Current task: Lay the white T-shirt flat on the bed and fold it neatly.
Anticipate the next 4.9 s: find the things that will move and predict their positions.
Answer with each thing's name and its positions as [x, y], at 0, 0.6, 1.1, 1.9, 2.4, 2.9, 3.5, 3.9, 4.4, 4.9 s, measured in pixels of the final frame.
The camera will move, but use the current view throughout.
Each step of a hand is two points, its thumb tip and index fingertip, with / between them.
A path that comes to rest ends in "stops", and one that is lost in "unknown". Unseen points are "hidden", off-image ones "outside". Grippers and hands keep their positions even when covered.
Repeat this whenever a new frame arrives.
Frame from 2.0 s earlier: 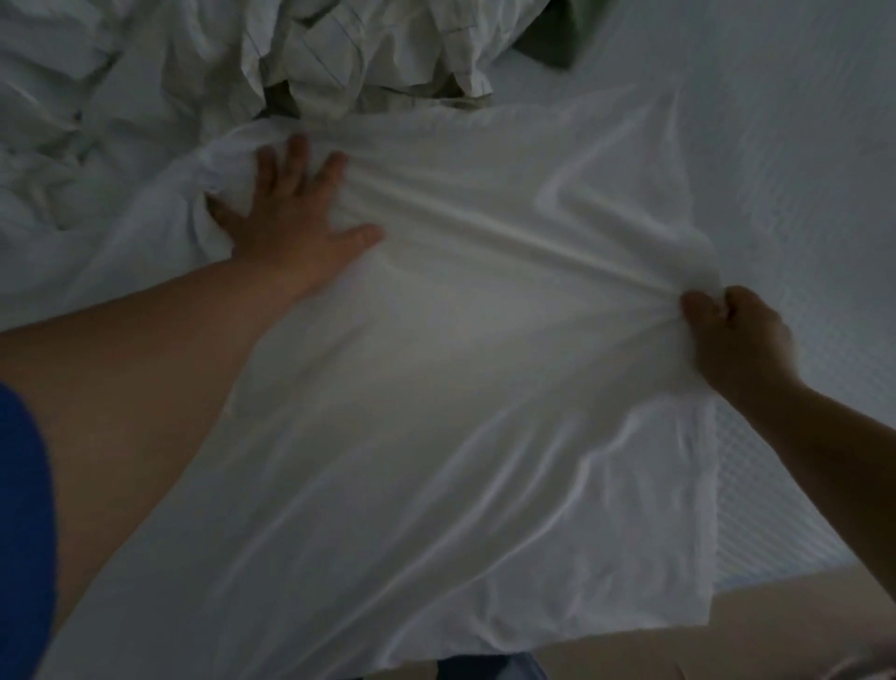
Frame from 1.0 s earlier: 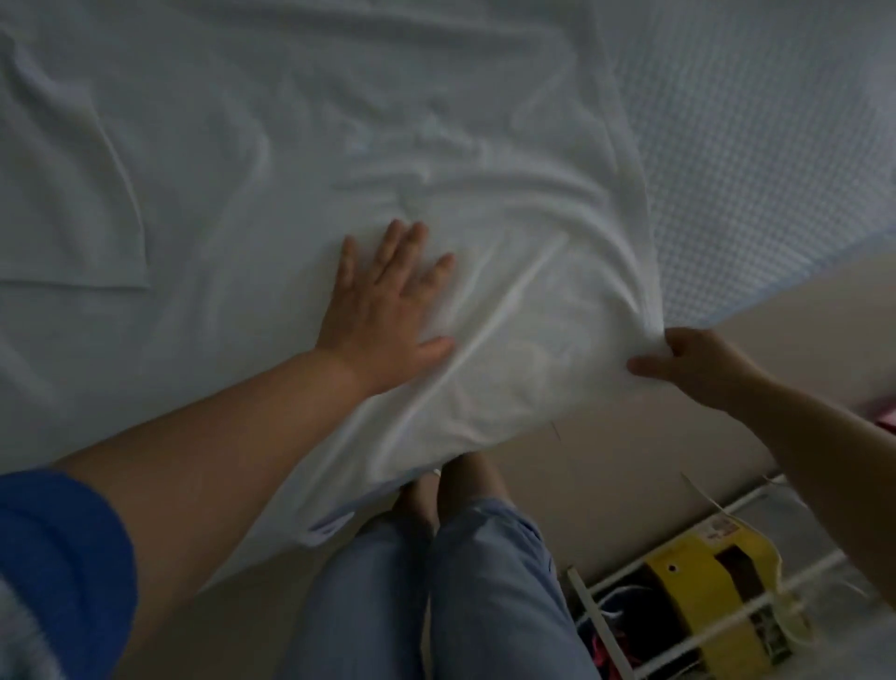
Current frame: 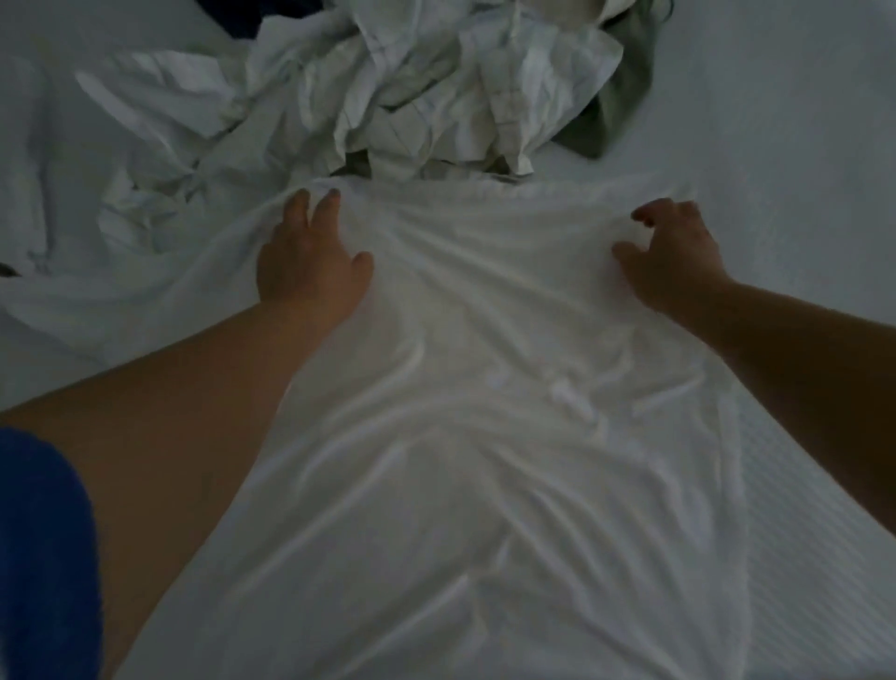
white T-shirt with cartoon print: [378, 449] [393, 407] [373, 486] [406, 497] [356, 502] [247, 491] [199, 510] [254, 485] [165, 509] [213, 487]
left hand: [364, 246]/[325, 188] [294, 171]/[282, 176] [240, 318]/[254, 309] [293, 426]/[310, 405] [199, 456]/[203, 431] [140, 343]/[133, 350] [23, 477]/[69, 468] [70, 519]/[74, 542] [1, 413]/[19, 416] [18, 316]/[11, 322]
right hand: [616, 237]/[633, 207] [676, 163]/[670, 163] [715, 323]/[711, 317] [720, 424]/[700, 389] [427, 488]/[411, 474] [249, 415]/[271, 411] [142, 484]/[167, 467] [196, 502]/[211, 494] [196, 418]/[164, 444] [197, 350]/[229, 312]

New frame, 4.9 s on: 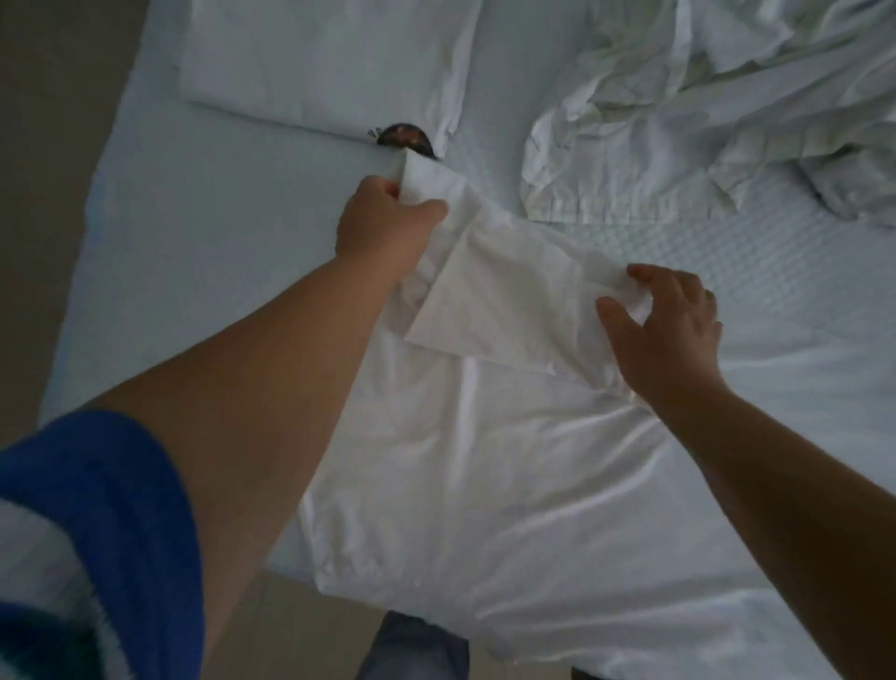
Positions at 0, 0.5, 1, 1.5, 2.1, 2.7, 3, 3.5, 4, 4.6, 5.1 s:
white T-shirt with cartoon print: [595, 435] [586, 417] [590, 419] [598, 424] [611, 429] [595, 420] [589, 430] [581, 438] [572, 509] [545, 545] [630, 493]
left hand: [443, 198]/[409, 196] [420, 153]/[415, 164] [444, 305]/[403, 269] [432, 300]/[420, 309] [434, 328]/[409, 333] [429, 267]/[415, 292] [376, 298]/[365, 292] [323, 522]/[305, 523] [327, 559]/[330, 567] [357, 648]/[370, 651] [419, 425]/[423, 438]
right hand: [600, 297]/[627, 266] [603, 247]/[611, 249] [600, 356]/[626, 343] [619, 369]/[627, 367] [605, 361]/[634, 351] [514, 345]/[526, 307] [513, 357]/[527, 312] [540, 617]/[556, 572] [511, 667]/outside outside [562, 537]/[575, 557]

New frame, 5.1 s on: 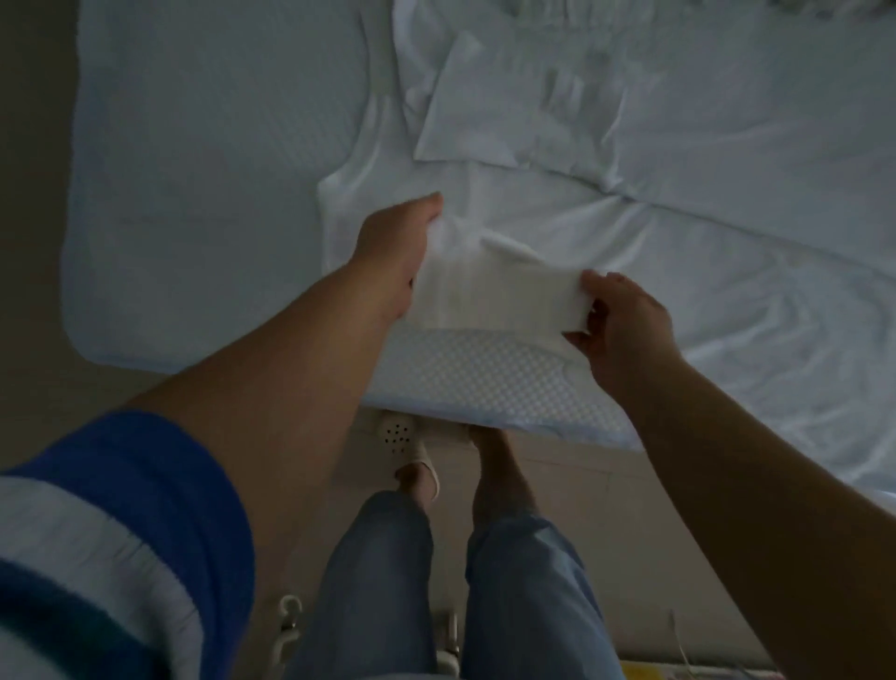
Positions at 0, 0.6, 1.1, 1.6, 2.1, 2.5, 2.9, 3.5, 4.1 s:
white T-shirt with cartoon print: [630, 210] [623, 157] [609, 178] [571, 161] [548, 152] [611, 160] [673, 187] [766, 236] [863, 227]
left hand: [445, 193]/[449, 206] [481, 154]/[477, 148] [444, 206]/[428, 215] [360, 227]/[336, 216] [348, 222]/[326, 248] [351, 211]/[337, 209] [565, 242]/[567, 236] [765, 369]/[767, 335] outside/[885, 326]
right hand: [575, 272]/[588, 276] [568, 170]/[577, 165] [547, 245]/[556, 253] [545, 196]/[575, 167] [460, 125]/[465, 131] [522, 197]/[532, 178] [709, 383]/[721, 371] [837, 417]/[816, 404] outside

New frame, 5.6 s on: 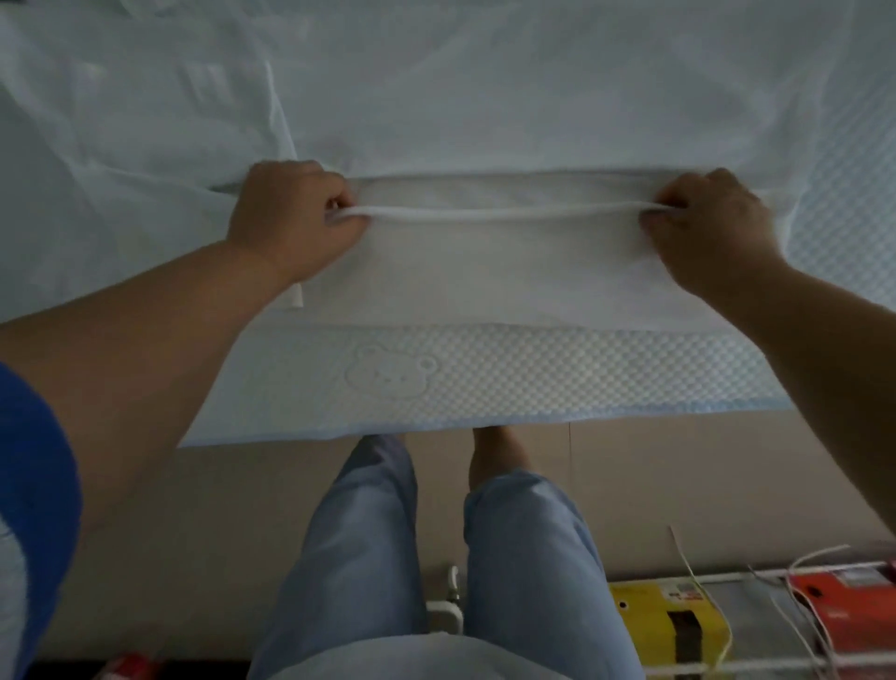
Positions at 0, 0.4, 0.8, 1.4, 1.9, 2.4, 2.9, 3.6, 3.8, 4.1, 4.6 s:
white T-shirt with cartoon print: [420, 175] [393, 179] [395, 169] [414, 179] [424, 173] [445, 169] [497, 160] [584, 149] [576, 156] [558, 171] [471, 170]
left hand: [373, 217]/[348, 212] [361, 193]/[338, 184] [351, 188]/[334, 171] [396, 319]/[389, 252] [451, 257]/[452, 209] [495, 200]/[482, 194] [681, 222]/[665, 201] [783, 208]/[779, 208] [798, 197]/[780, 188] [735, 195]/[746, 146] [644, 178]/[635, 113]
right hand: [648, 209]/[657, 204] [680, 192]/[684, 192] [684, 181]/[696, 173] [725, 284]/[737, 300] [742, 282]/[802, 246] [765, 208]/[768, 213] [825, 173]/[843, 168] [768, 300]/[765, 297] [762, 296]/[777, 302] [811, 224]/[840, 221] [807, 160]/[810, 191]

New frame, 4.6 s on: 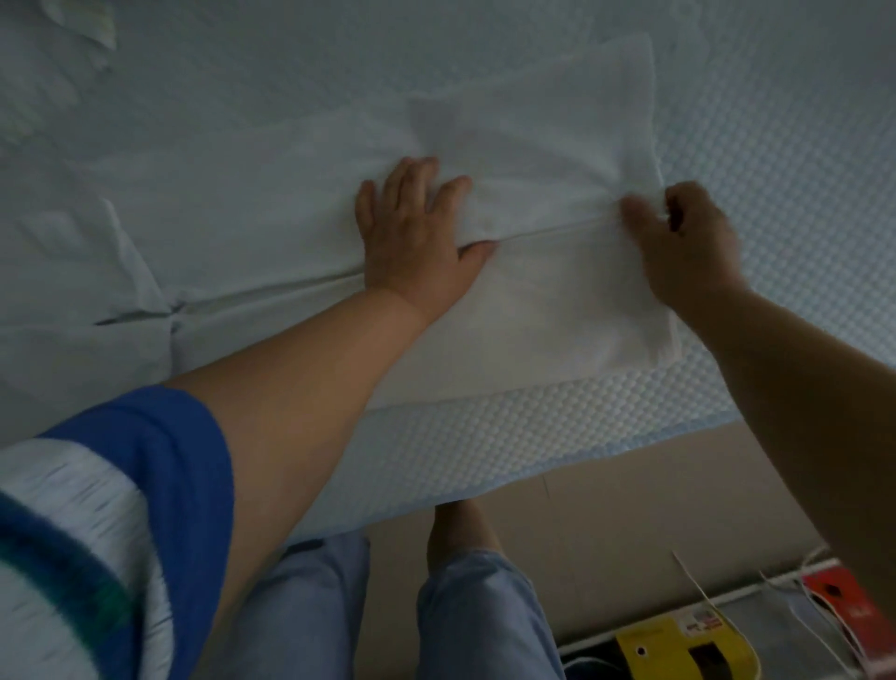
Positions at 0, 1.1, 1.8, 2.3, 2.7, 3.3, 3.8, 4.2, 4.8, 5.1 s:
white T-shirt with cartoon print: [308, 266] [84, 318] [95, 314] [154, 294] [124, 314] [113, 314] outside outside outside outside
left hand: [485, 238]/[461, 180] [72, 302]/[122, 324] [189, 297]/[180, 254] [395, 258]/[363, 152] [252, 313]/[224, 249] [199, 337]/[180, 276] outside outside outside outside
right hand: [629, 195]/[646, 220] [94, 319]/[153, 261] [369, 317]/[381, 335] [384, 378]/[393, 391] [387, 392]/[405, 384] [316, 256]/[321, 277] outside outside outside [37, 514]/outside

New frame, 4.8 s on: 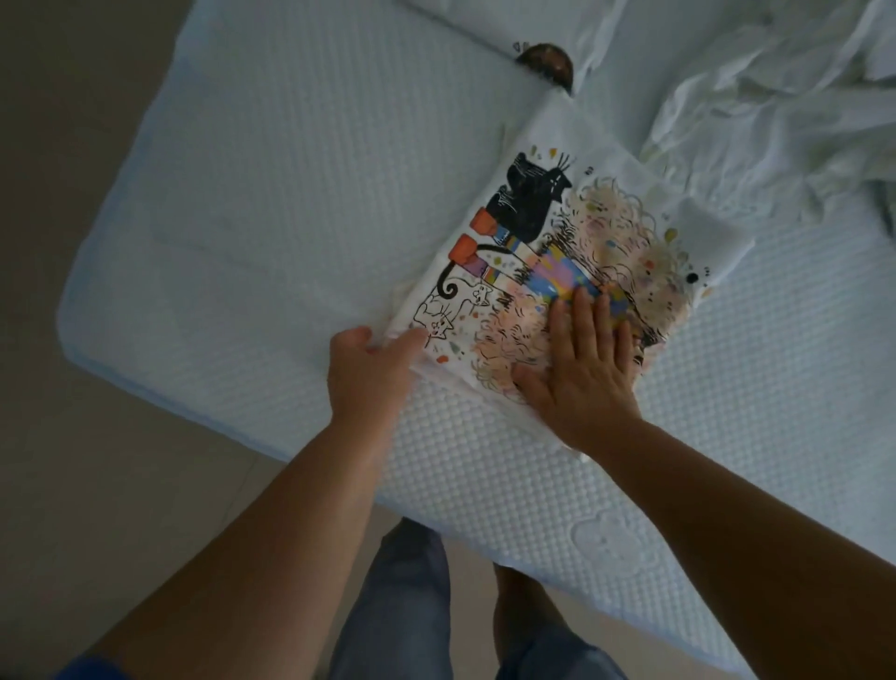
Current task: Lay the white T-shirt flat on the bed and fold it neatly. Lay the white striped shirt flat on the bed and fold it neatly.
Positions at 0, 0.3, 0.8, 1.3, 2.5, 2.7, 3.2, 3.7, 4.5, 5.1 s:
white T-shirt with cartoon print: [567, 273] [582, 281] [690, 255] [763, 354] [778, 463] outside outside outside outside outside
white striped shirt: [791, 119] [791, 119] [791, 119] [791, 119] [791, 119] [791, 119] [791, 119] [791, 119] [791, 119] outside
left hand: [426, 324]/[397, 337] [452, 335]/[440, 339] [481, 262]/[533, 268] [513, 280]/[528, 305] [515, 344]/[500, 344] [467, 317]/[467, 334] outside outside [476, 39]/outside [661, 202]/[653, 112]
right hand: [515, 360]/[563, 292] [473, 428]/[533, 327] [582, 345]/[587, 278] [855, 327]/[749, 321] [779, 435]/[757, 419] [833, 422]/[806, 403] outside outside/[616, 9] [588, 80]/[637, 8] [869, 132]/[840, 129]

